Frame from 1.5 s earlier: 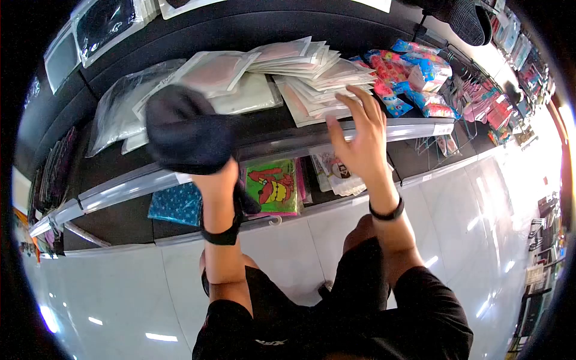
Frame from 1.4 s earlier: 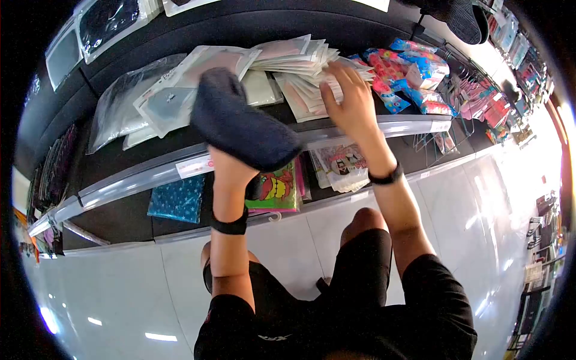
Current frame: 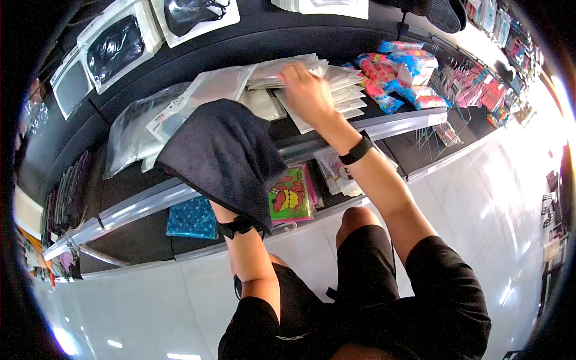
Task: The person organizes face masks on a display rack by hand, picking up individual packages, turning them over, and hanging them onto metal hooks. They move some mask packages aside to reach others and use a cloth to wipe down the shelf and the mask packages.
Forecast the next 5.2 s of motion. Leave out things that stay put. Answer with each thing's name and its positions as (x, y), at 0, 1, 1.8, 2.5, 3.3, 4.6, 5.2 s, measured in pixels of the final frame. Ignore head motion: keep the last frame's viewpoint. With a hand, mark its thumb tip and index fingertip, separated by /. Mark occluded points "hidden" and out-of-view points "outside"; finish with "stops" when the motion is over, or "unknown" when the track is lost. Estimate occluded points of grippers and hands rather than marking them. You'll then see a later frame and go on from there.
dark gray and purple cloth: (225, 157) (217, 165) (237, 133) (276, 152) (336, 101) (326, 166) (318, 157)
pink mask package: (277, 70) (291, 66) (311, 121) (328, 126) (308, 162) (361, 123) (345, 127)
left hand: (230, 167)/(216, 127) (169, 183)/(182, 138) (251, 122)/(245, 115) (248, 136)/(269, 112) (337, 151)/(309, 113) (349, 185)/(345, 160) (355, 175)/(347, 145)
right hand: (281, 78)/(287, 75) (295, 102)/(301, 99) (345, 159)/(354, 124) (380, 115)/(378, 124) (323, 167)/(346, 107) (364, 169)/(345, 140) (360, 174)/(335, 142)

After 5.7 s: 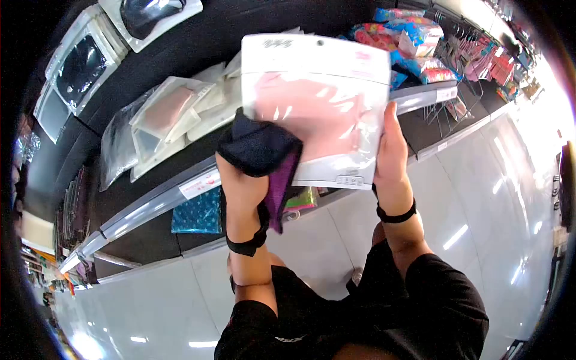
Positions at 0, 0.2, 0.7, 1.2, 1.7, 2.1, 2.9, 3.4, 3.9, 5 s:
dark gray and purple cloth: (263, 155) (233, 164) (197, 160) (188, 172) (194, 169) (192, 168) (195, 155) (199, 159) (234, 153) (356, 176)
pink mask package: (315, 110) (199, 87) (161, 108) stops
gray mask package: (261, 50) (261, 50) (261, 50) (261, 50) (254, 51) (251, 51) (252, 59) (222, 71) (300, 128) (347, 115)
left hand: (256, 142)/(238, 125) (181, 129)/(179, 128) (160, 141)/(161, 134) (213, 145)/(204, 133) (221, 143)/(212, 134) (226, 141)/(215, 134) (236, 141)/(225, 139) (235, 152)/(223, 142) (254, 139)/(255, 132) (386, 247)/(397, 186)
right hand: (393, 103)/(353, 90) (390, 100)/(338, 92) (318, 102)/(317, 94) (286, 75)/(285, 55) (278, 67)/(282, 41) (279, 87)/(280, 55) (263, 74)/(269, 53) (265, 109)/(253, 91) (355, 173)/(342, 133) (386, 136)/(348, 140)

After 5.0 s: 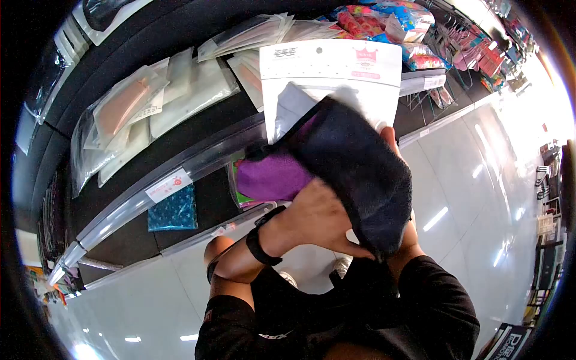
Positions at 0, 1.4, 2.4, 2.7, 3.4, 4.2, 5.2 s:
dark gray and purple cloth: (337, 171) (419, 193) (233, 7) outside stops
pink mask package: (123, 105) (123, 105) (123, 105) (123, 105) (136, 101) hidden hidden
gray mask package: (328, 103) (423, 220) (503, 288) hidden hidden hidden hidden
left hand: (373, 252)/(386, 186) (415, 274)/(380, 226) (223, 82)/(199, 92) (130, 111)/(117, 133) (127, 122)/(96, 124) unknown
right hand: (373, 128)/(329, 131) (422, 219)/(410, 223) (515, 285)/(507, 304) unknown

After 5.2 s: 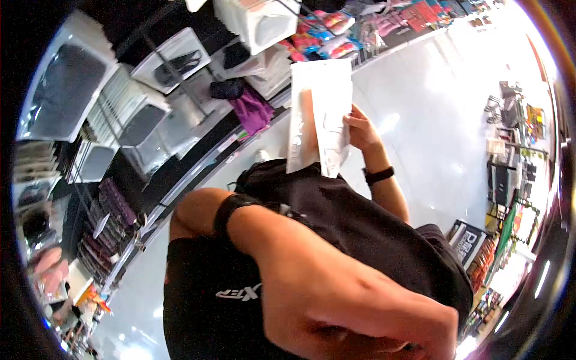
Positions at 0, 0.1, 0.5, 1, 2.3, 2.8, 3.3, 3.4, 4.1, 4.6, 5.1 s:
pink mask package: (308, 117) (310, 120) (315, 119) (316, 81) (319, 74) (301, 123) (347, 115) (338, 111) hidden hidden hidden
gray mask package: (331, 119) (332, 121) (341, 122) (332, 140) (322, 130) (329, 134) (366, 125) (362, 122) (323, 146) (316, 148) (419, 98)
pink mask package: (297, 130) (298, 133) (304, 131) (288, 172) hidden (288, 124) (335, 105) (321, 100) hidden hidden hidden
left hand: (343, 350)/outside (354, 350)/outside (378, 348)/outside (311, 104)/(313, 90) (290, 121)/(276, 102) (263, 126)/(261, 99) (229, 111)/(191, 87) (229, 112)/(199, 89) (253, 91)/(297, 79) (257, 94)/(280, 94) (276, 208)/(277, 149)
right hand: (344, 117)/(336, 99) (344, 117)/(335, 101) (355, 118)/(346, 99) (355, 119)/(344, 102) (345, 125)/(332, 117) (350, 130)/(338, 123) (376, 125)/(359, 113) (373, 122)/(360, 112) (356, 136)/(352, 93) (327, 126)/(317, 105) (441, 94)/(438, 71)

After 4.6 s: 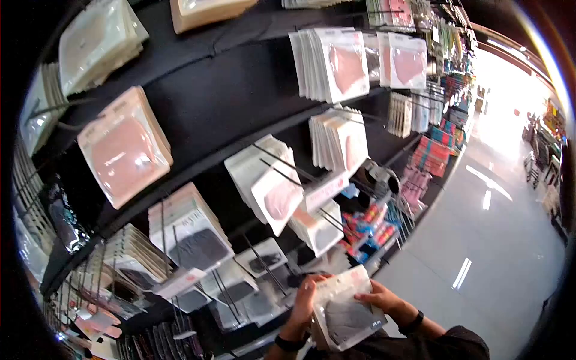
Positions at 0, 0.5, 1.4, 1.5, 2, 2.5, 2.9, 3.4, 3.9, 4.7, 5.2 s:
gray mask package: (348, 309) (410, 256) (348, 90) (319, 92) (293, 83) (295, 72) (304, 74) (343, 84) (351, 87) (354, 84) (343, 87)
left hand: (311, 282)/(324, 281) (310, 320)/(315, 302) (293, 30)/(270, 39) (290, 31)/(270, 35) (265, 30)/(242, 30) (265, 26)/(229, 17) (254, 33)/(216, 25) (320, 49)/(259, 24) (334, 46)/(314, 7) (334, 36)/(322, 14) (330, 38)/(318, 11)
right hand: (355, 295)/(352, 285) (423, 245)/(420, 229) (379, 64)/(356, 51) (348, 62)/(335, 44) (312, 39)/(323, 9) (323, 28)/outside (368, 60)/(346, 31) (380, 118)/(357, 99) (381, 122)/(359, 104) (391, 129)/(354, 108) (385, 131)/(336, 110)

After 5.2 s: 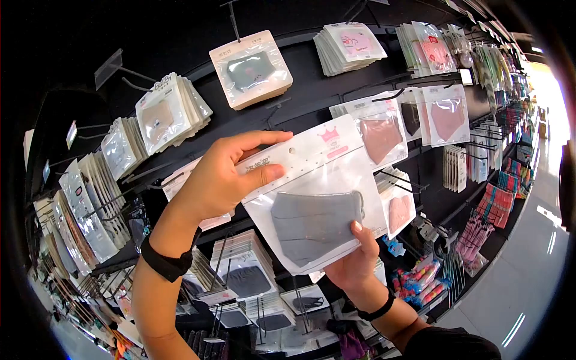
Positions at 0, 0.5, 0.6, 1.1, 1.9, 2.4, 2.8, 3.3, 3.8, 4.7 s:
gray mask package: (313, 196) (311, 196) (314, 196) (320, 203) (318, 210) (305, 189) (306, 171) (312, 174) (308, 182) (320, 198)
blue baby mask package: hidden hidden hidden (319, 138) (323, 157) hidden hidden hidden hidden (303, 126)
left hand: (285, 174)/(289, 140) (279, 176)/(282, 140) (281, 179)/(281, 145) (284, 184)/(282, 159) (283, 185)/(288, 168) (271, 154)/(271, 140) (277, 127)/(280, 115) (281, 128)/(287, 115) (277, 134)/(280, 124) (273, 124)/(271, 123)
right hand: (358, 224)/(327, 204) (350, 234)/(320, 208) (348, 231)/(326, 205) (348, 232)/(350, 203) (346, 238)/(351, 210) (334, 216)/(335, 193) (332, 189)/(329, 171) (335, 185)/(332, 174) (328, 191)/(327, 180) (351, 206)/(349, 190)

